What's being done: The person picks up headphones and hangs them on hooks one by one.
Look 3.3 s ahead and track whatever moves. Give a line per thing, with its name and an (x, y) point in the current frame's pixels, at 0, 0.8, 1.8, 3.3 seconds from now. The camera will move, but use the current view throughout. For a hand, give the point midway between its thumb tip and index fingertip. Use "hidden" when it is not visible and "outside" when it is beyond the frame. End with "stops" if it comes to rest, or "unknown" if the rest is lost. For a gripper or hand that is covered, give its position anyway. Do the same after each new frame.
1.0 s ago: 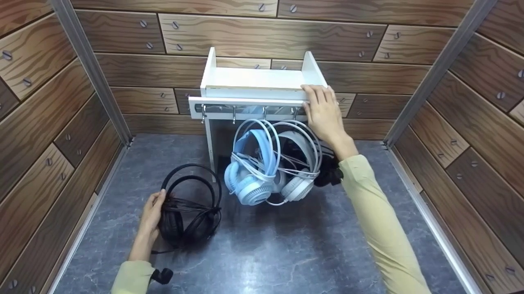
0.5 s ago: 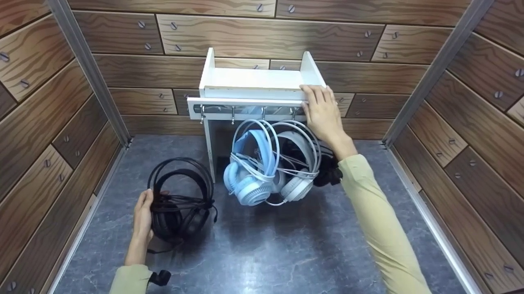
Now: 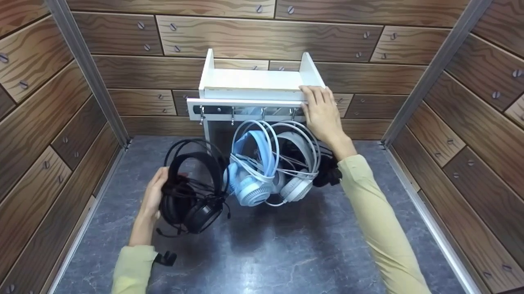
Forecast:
black headphones: (194, 191) (218, 170) (215, 168) (206, 162)
left hand: (183, 172) (213, 146) (211, 150) (249, 149)

